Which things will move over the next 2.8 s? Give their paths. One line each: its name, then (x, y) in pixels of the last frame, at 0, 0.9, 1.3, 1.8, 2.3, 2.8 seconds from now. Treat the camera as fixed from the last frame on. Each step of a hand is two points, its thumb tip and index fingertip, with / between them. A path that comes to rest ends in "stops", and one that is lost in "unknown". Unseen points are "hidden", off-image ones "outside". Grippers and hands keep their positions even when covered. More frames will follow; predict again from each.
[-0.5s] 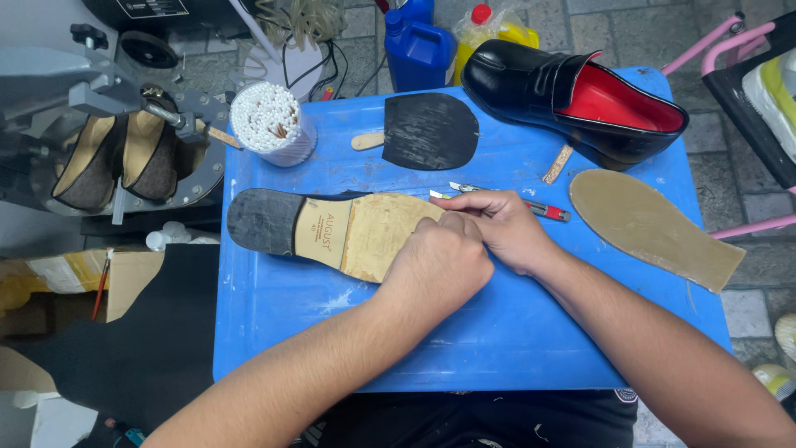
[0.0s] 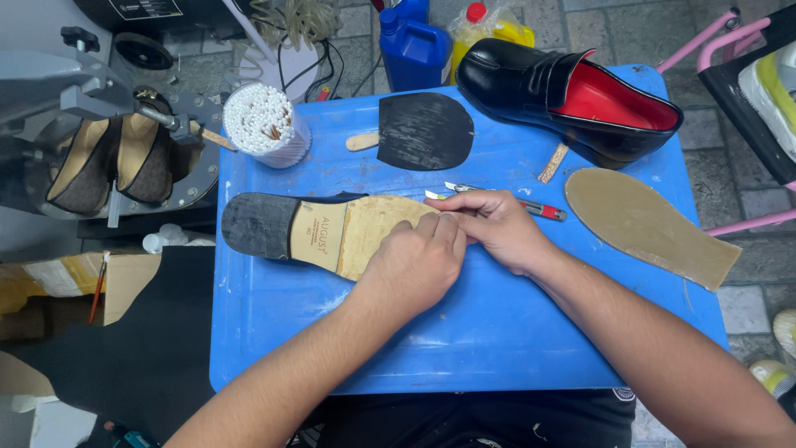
black shoe with tan sole: (348, 236) (348, 230) (348, 232) (343, 227) (361, 241) (362, 223)
red and silver utility knife: (519, 204) (519, 204) (519, 204) (519, 204) (519, 204) (472, 189)
left hand: (444, 255)/(440, 241) (448, 258)/(444, 243) (448, 256)/(443, 237) (443, 244)/(434, 230) (382, 280)/(392, 178) (409, 257)/(354, 157)
right hand: (449, 217)/(433, 205) (450, 213)/(434, 203) (450, 216)/(433, 202) (448, 207)/(433, 197) (464, 201)/(456, 186) (491, 203)/(497, 182)

